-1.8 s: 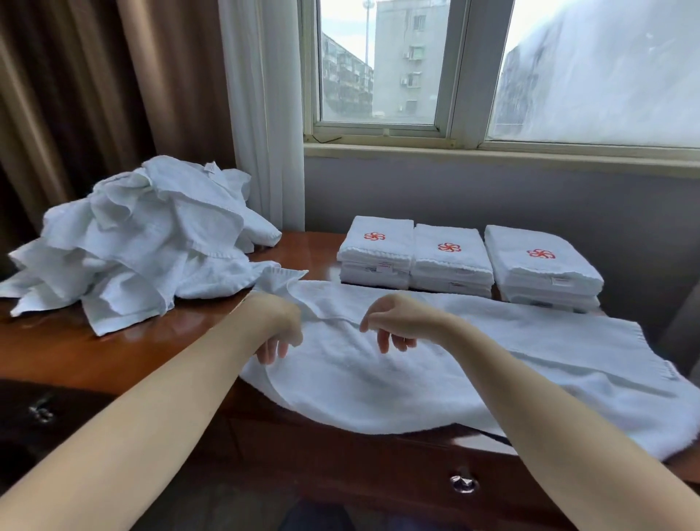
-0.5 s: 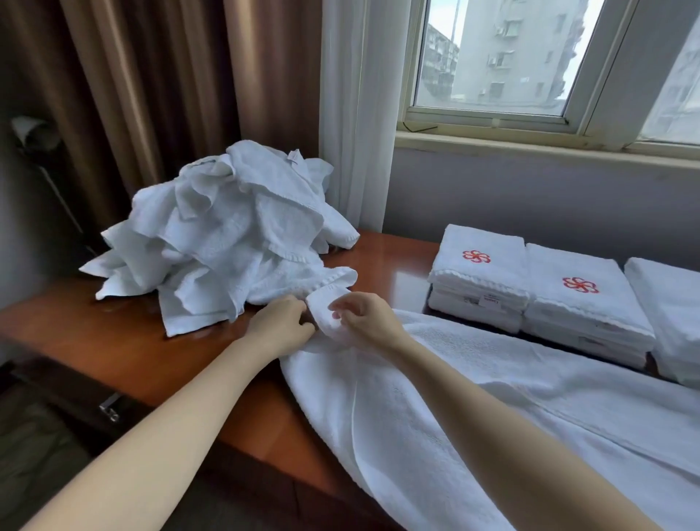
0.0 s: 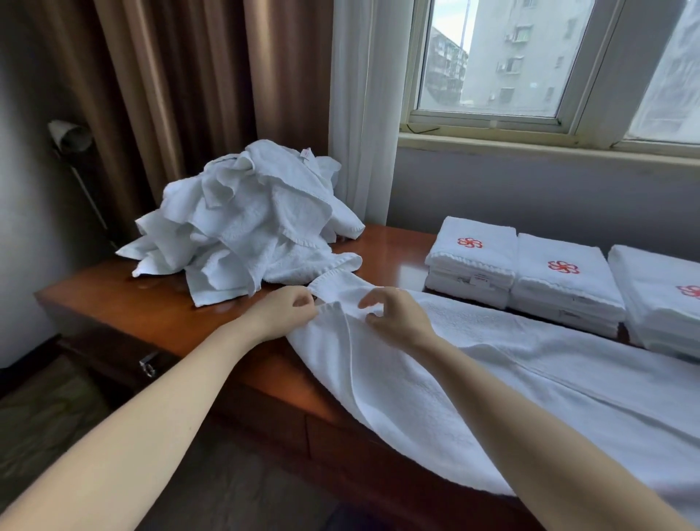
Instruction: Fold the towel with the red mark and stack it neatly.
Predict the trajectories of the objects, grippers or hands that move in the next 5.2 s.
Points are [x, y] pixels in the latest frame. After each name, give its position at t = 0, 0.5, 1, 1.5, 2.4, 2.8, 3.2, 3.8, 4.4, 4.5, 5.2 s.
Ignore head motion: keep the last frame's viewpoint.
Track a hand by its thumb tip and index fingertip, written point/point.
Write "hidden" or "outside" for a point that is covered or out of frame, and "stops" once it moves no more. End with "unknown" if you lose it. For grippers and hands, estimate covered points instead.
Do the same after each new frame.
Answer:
white towel with red flower mark: [514, 394] [520, 397] [512, 409] [533, 396] [527, 393] [530, 390] [530, 382] [498, 392] [494, 402] [494, 399] [464, 374]
left hand: [315, 311]/[307, 318] [327, 315]/[345, 298] [350, 300]/[337, 310] [364, 292]/[371, 287] [357, 293]/[357, 292] [351, 292]/[351, 304] [355, 245]/[355, 245] [479, 306]/[482, 304] [520, 355]/[567, 355] [528, 356]/[568, 353] outside
right hand: [374, 315]/[358, 308] [398, 326]/[384, 308] [430, 317]/[429, 326] [440, 307]/[424, 293] [434, 304]/[423, 295] [426, 298]/[418, 301] [438, 277]/[424, 274] [526, 321]/[509, 303] [696, 434]/[658, 399] outside/[673, 403] outside

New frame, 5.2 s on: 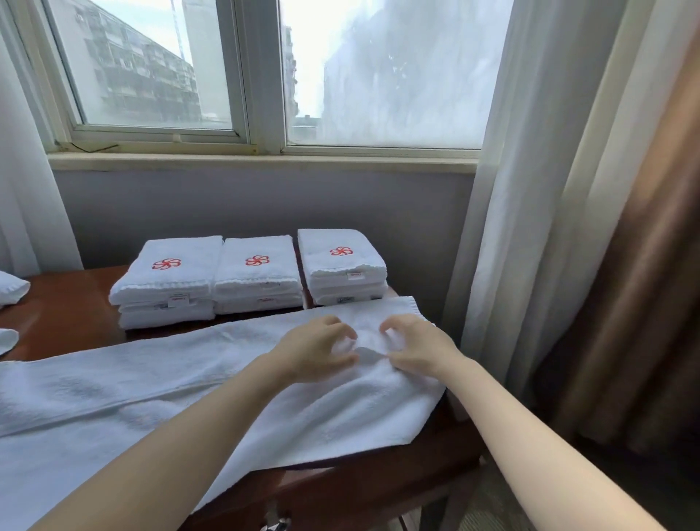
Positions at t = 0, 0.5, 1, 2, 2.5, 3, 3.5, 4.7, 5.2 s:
white towel with red flower mark: [191, 400] [209, 391] [200, 399] [179, 404] [176, 368] [203, 364] [195, 379] [250, 380] [246, 384]
left hand: [357, 353]/[355, 338] [376, 324]/[364, 336] [421, 459]/[407, 418] [386, 374]/[364, 378] [337, 289]/[326, 293] [340, 308]/[335, 305] [343, 317]/[339, 312] [39, 436]/[38, 431] [19, 471]/[1, 488]
right hand: [393, 352]/[380, 329] [423, 310]/[410, 314] [439, 349]/[442, 335] [425, 330]/[409, 324] [430, 300]/[423, 283] [396, 306]/[390, 292] [369, 326]/[377, 305] [104, 385]/[119, 396] [90, 434]/[90, 432]

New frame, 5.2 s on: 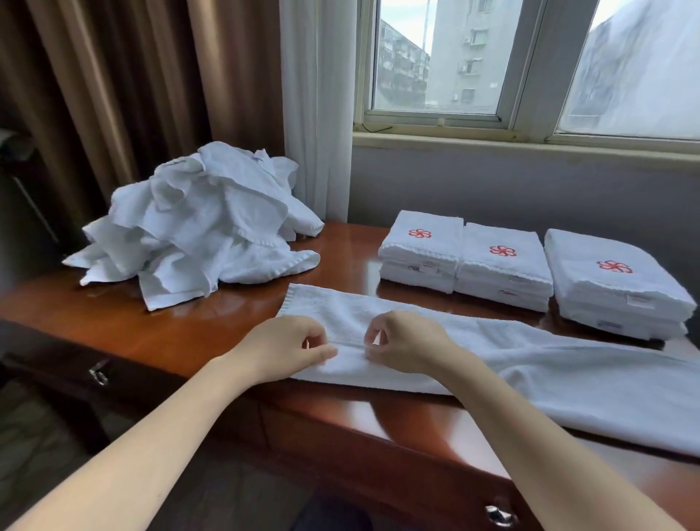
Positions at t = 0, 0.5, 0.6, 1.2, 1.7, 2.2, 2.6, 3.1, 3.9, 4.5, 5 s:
white towel with red flower mark: [498, 367] [502, 368] [502, 368] [485, 353] [482, 358] [489, 363] [486, 362] [480, 364] [468, 360] [481, 361] [538, 378]
left hand: [337, 349]/[323, 355] [332, 369]/[358, 344] [345, 356]/[361, 330] [316, 270]/[321, 265] [346, 305]/[347, 287] [399, 309]/[403, 292] [416, 326]/[409, 302] [397, 321]/[386, 296] [305, 297]/[285, 279] [345, 269]/[334, 241] [516, 300]/[491, 254]
right hand: [369, 346]/[367, 345] [371, 349]/[362, 348] [373, 327]/[357, 321] [387, 278]/[374, 272] [379, 297]/[367, 291] [435, 313]/[420, 292] [435, 331]/[445, 307] [433, 331]/[445, 306] [344, 320]/[359, 296] [377, 289]/[377, 276] [519, 267]/[492, 274]

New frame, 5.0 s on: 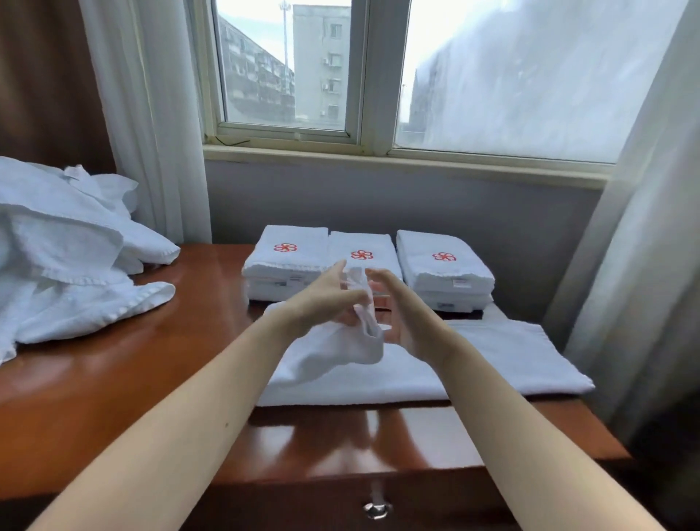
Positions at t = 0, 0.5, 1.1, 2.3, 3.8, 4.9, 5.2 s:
white towel with red flower mark: [394, 367] [408, 360] [389, 359] [337, 363] [262, 358] stops
left hand: [368, 300]/[346, 260] [361, 319]/[380, 305] [348, 341]/[338, 312] [431, 360]/[429, 346] [255, 263]/[272, 299] [246, 333]/[248, 312] [248, 335]/[240, 315]
right hand: [363, 271]/[343, 280] [419, 335]/[426, 304] [362, 343]/[366, 318] [468, 354]/[476, 342] [279, 294]/[266, 296] [278, 339]/[288, 320] [293, 336]/[288, 336]

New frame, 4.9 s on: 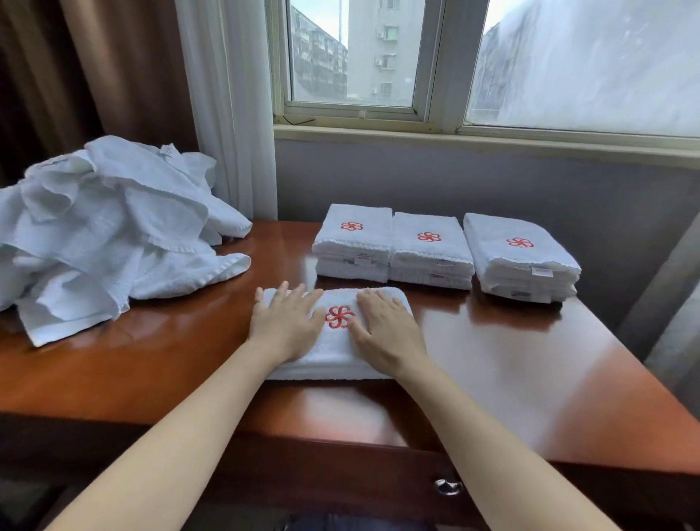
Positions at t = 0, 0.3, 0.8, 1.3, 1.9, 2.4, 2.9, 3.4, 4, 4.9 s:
white towel with red flower mark: [337, 332] [336, 331] [343, 338] [391, 371] [400, 378] [392, 344] [360, 229] [356, 197] [358, 217] [357, 211]
left hand: [318, 305]/[319, 286] [321, 307]/[312, 288] [338, 313]/[308, 300] [343, 361]/[336, 348] [371, 394]/[373, 332] [351, 357]/[356, 300] [313, 240]/[327, 187] [319, 202]/[331, 169] [328, 219]/[332, 204] [125, 211]/[135, 196]
right hand: [351, 313]/[358, 296] [366, 312]/[360, 311] [396, 331]/[406, 303] [444, 361]/[442, 343] [442, 393]/[449, 328] [443, 362]/[438, 293] [411, 250]/[401, 192] [390, 203]/[384, 170] [389, 221]/[385, 212] [194, 205]/[182, 189]

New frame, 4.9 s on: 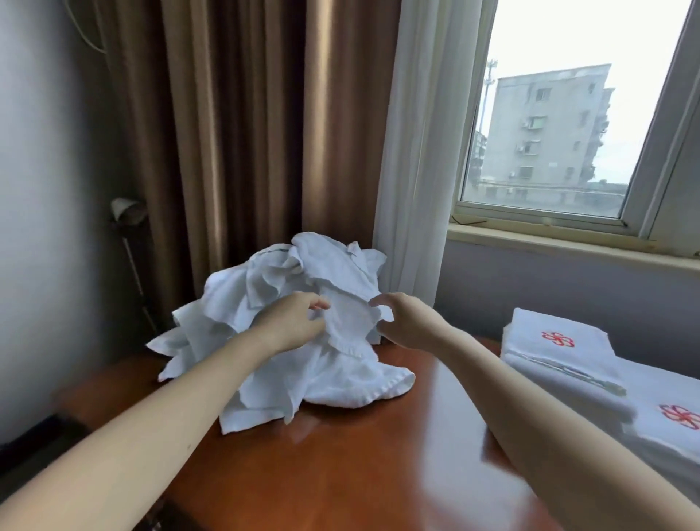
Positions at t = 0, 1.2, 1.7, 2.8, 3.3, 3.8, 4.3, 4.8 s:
white towel with stitched hem: [341, 301] [331, 297] [342, 287] [415, 472] outside outside outside outside
left hand: [322, 319]/[330, 303] [305, 290]/[312, 257] [334, 248]/[335, 243] outside outside outside [498, 529]/[498, 466] outside
right hand: [379, 320]/[369, 299] [325, 281]/[336, 266] [379, 213]/[374, 211] outside outside outside [539, 521]/[535, 475] [488, 512]/[454, 496]

